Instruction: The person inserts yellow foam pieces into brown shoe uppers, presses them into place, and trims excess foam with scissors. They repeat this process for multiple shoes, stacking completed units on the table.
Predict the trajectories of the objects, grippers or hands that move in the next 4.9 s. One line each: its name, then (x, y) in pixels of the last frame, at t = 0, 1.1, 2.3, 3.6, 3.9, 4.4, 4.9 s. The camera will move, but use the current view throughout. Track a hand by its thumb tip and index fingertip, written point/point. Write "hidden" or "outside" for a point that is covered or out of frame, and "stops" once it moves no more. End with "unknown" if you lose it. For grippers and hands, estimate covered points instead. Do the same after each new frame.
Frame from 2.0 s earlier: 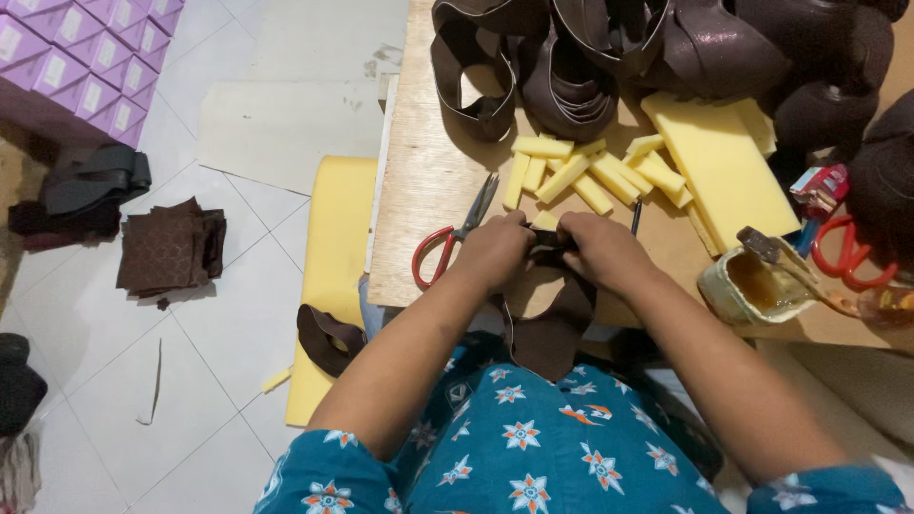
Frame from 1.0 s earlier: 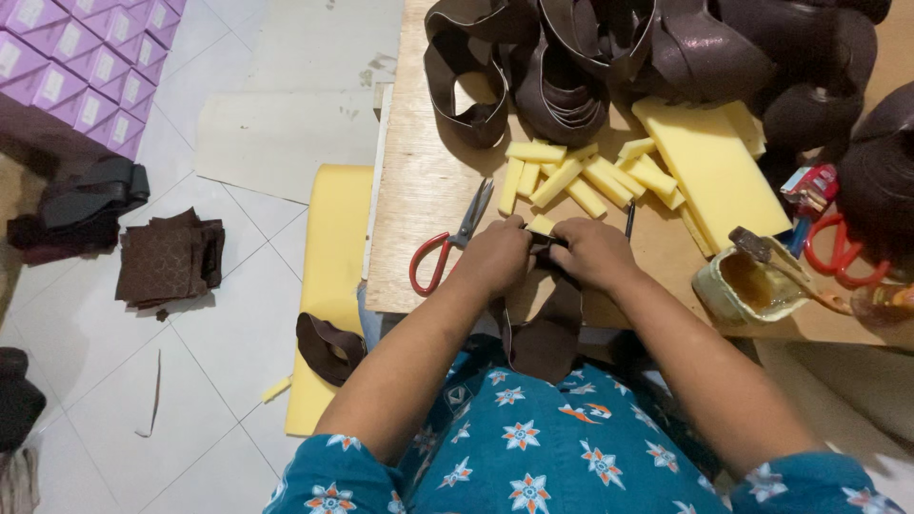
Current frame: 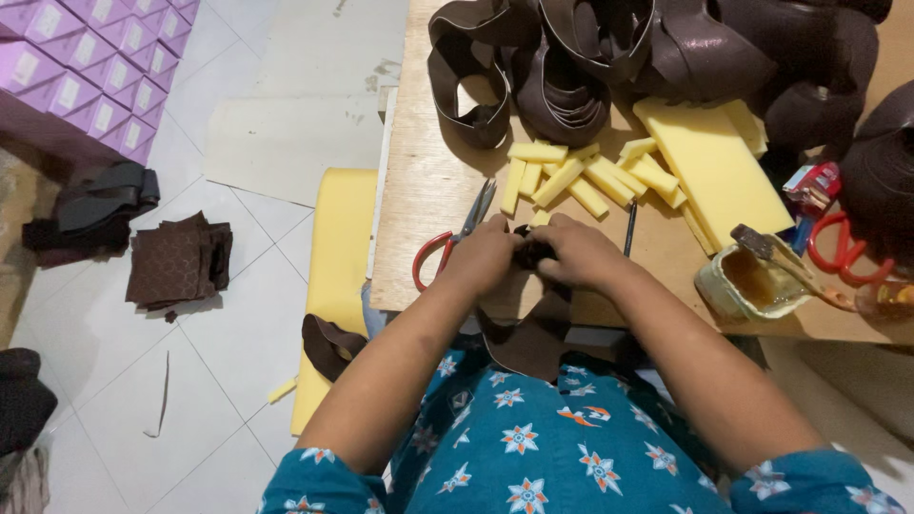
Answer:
brown leather shoe upper: (528, 314) (522, 313) (534, 307) (528, 302) (514, 301) (509, 300) (519, 312)
left hand: (515, 259)/(523, 251) (511, 247)/(512, 239) (525, 250)/(521, 238) (514, 242)/(508, 236) (518, 241)/(522, 233) (528, 239)/(524, 233) (528, 261)/(526, 249)
right hand: (544, 268)/(532, 243) (532, 261)/(545, 243) (542, 256)/(550, 237) (544, 261)/(545, 235) (534, 257)/(543, 243) (534, 252)/(535, 241) (541, 273)/(547, 270)

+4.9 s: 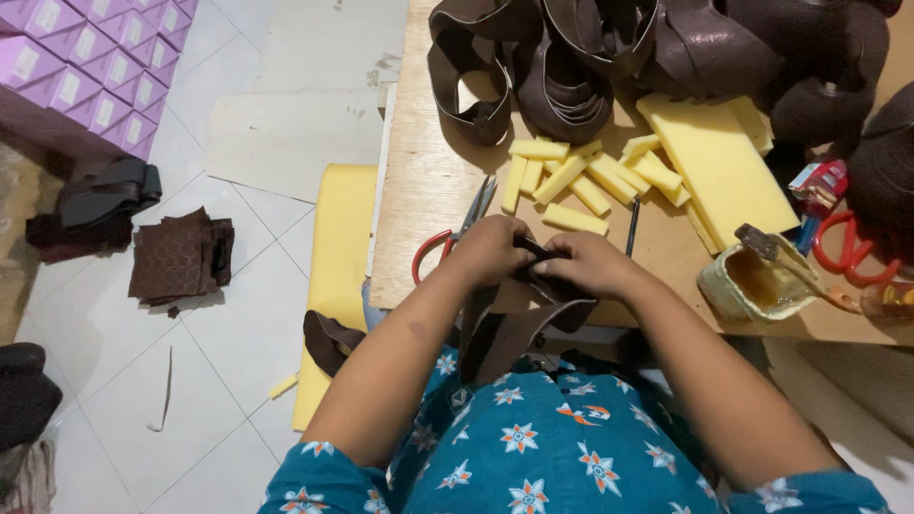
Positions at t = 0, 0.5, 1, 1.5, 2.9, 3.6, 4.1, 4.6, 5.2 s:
brown leather shoe upper: (520, 310) (526, 236) (555, 131) (546, 140) (575, 157) (556, 145) (582, 158) (574, 195) (571, 178)
left hand: (529, 259)/(527, 247) (478, 153)/(486, 147) (542, 211)/(540, 200) (507, 184)/(518, 201) (540, 214)/(537, 207) (522, 209)/(522, 220) (533, 220)/(532, 218) (526, 217)/(516, 208) (518, 218)/(524, 220)
right hand: (542, 271)/(548, 268) (578, 226)/(573, 211) (556, 207)/(547, 204) (568, 198)/(552, 189) (559, 211)/(556, 198) (552, 216)/(556, 200) (555, 215)/(552, 213) (550, 232)/(544, 212) (579, 201)/(574, 191)

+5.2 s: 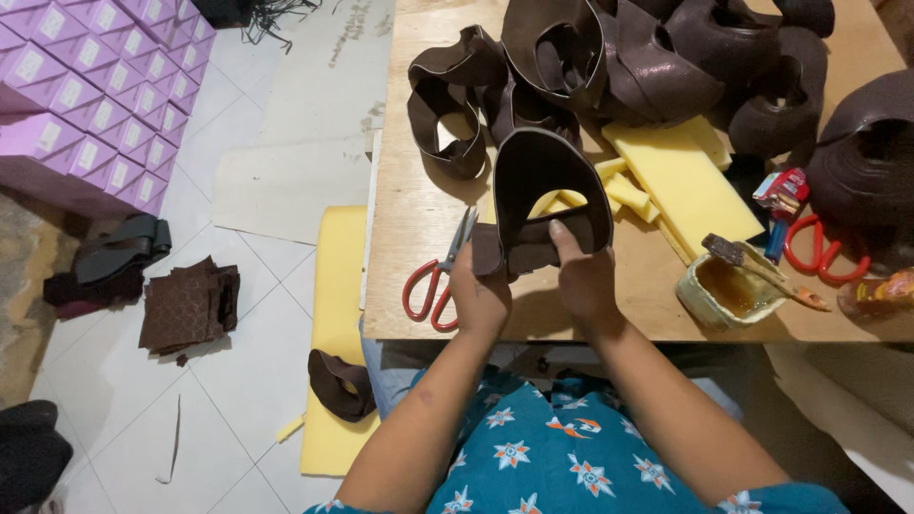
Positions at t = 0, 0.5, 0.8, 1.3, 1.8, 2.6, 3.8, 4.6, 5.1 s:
brown leather shoe upper: (548, 203) (530, 186) (542, 216) (560, 228) (528, 225) (551, 245) (517, 234) (528, 200) (553, 206)
left hand: (502, 243)/(508, 245) (501, 255)/(498, 236) (518, 260)/(523, 254) (523, 275)/(531, 261) (514, 256)/(523, 252) (511, 253)/(511, 244) (514, 244)/(513, 232) (510, 249)/(521, 253) (500, 258)/(500, 250)
right hand: (557, 224)/(553, 215) (563, 235)/(551, 226) (562, 238)/(550, 232) (558, 247)/(551, 251) (533, 245)/(527, 236) (549, 242)/(538, 242) (557, 236)/(548, 224) (541, 244)/(533, 244) (548, 242)/(544, 243)

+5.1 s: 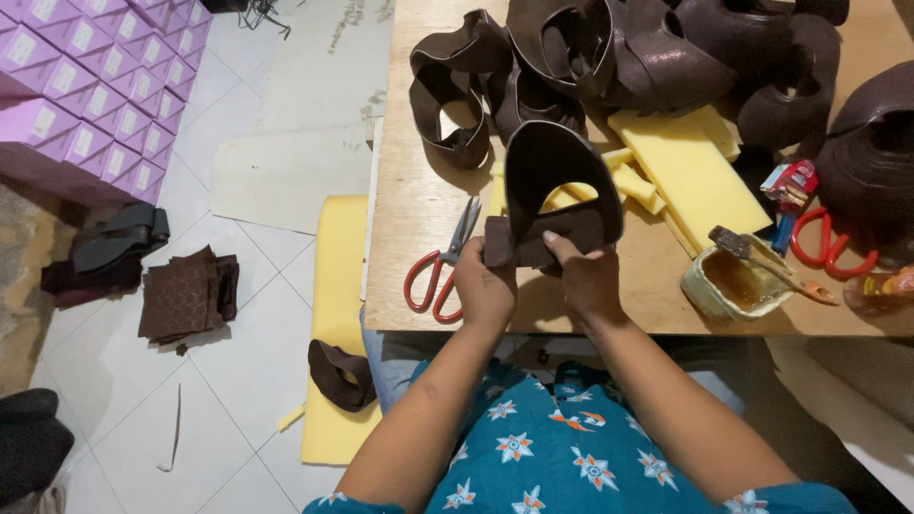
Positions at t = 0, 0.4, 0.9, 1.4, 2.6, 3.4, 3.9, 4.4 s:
brown leather shoe upper: (557, 197) (556, 190) (474, 179) (526, 210) (550, 225) (515, 233) (504, 211) (509, 192)
left hand: (502, 250)/(503, 241) (526, 236)/(509, 236) (569, 252)/(538, 199) (485, 212)/(497, 195) (507, 227)/(534, 230) (527, 256)/(524, 214) (520, 246)/(523, 222) (534, 253)/(540, 231)
right hand: (552, 233)/(547, 234) (534, 243)/(534, 232) (551, 241)/(577, 193) (595, 227)/(566, 209) (586, 233)/(555, 218) (562, 252)/(555, 253) (553, 261)/(544, 245) (551, 232)/(552, 225)

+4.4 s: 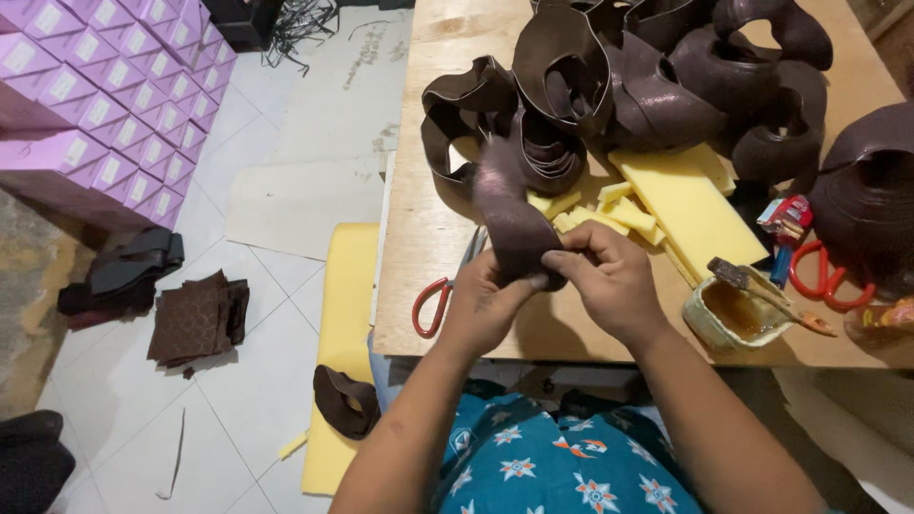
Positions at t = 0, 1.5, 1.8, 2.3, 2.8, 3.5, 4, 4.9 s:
brown leather shoe upper: (514, 221) (539, 271) (538, 283) (553, 164) (504, 262) (512, 360) (534, 277) (553, 238)
left hand: (539, 280)/(544, 259) (498, 256)/(522, 253) (505, 260)/(529, 246) (508, 280)/(506, 273) (471, 272)/(476, 268) (491, 281)/(475, 264) (500, 284)/(503, 271) (499, 261)/(502, 260)
right hand: (555, 260)/(556, 253) (559, 301)/(550, 278) (557, 315)/(542, 286) (548, 295)/(528, 283) (543, 303)/(583, 266) (566, 255)/(544, 245) (539, 285)/(528, 277) (519, 256)/(518, 250)

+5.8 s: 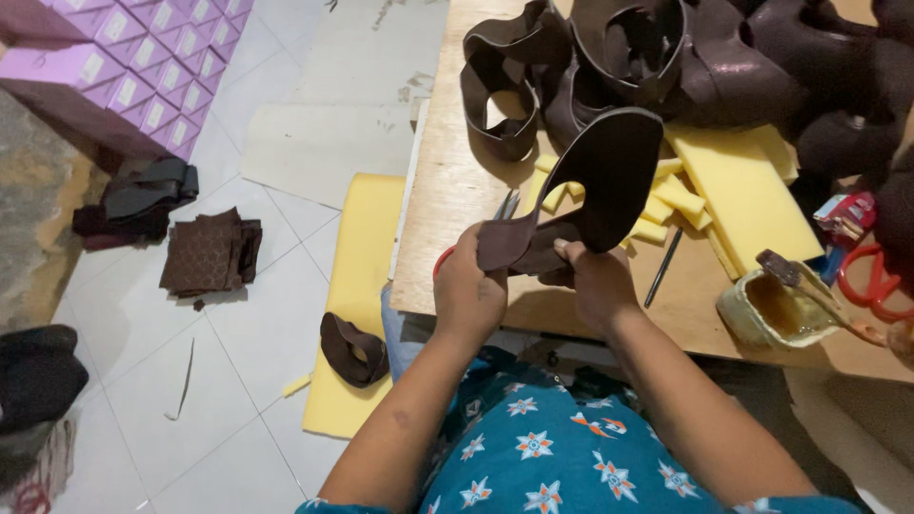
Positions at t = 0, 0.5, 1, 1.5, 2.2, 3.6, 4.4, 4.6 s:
brown leather shoe upper: (578, 193) (419, 179) (301, 333) (333, 353) stops
brown leather shoe upper: (500, 103) (500, 103) (500, 103) (500, 103) (500, 103) (500, 86) (536, 127) (533, 162)
left hand: (498, 254)/(495, 223) (380, 243)/(369, 234) (318, 378)/(320, 371) (352, 384)/(362, 385) (410, 219)/(406, 207) (542, 39)/(535, 34) (520, 197)/(523, 183) (522, 291)/(535, 262)
right hand: (561, 243)/(548, 238) (555, 270)/(552, 256) (577, 256)/(577, 246) (582, 259)/(586, 246) (556, 262)/(559, 259) (536, 270)/(541, 267) (548, 249)/(548, 244) (579, 245)/(570, 246)

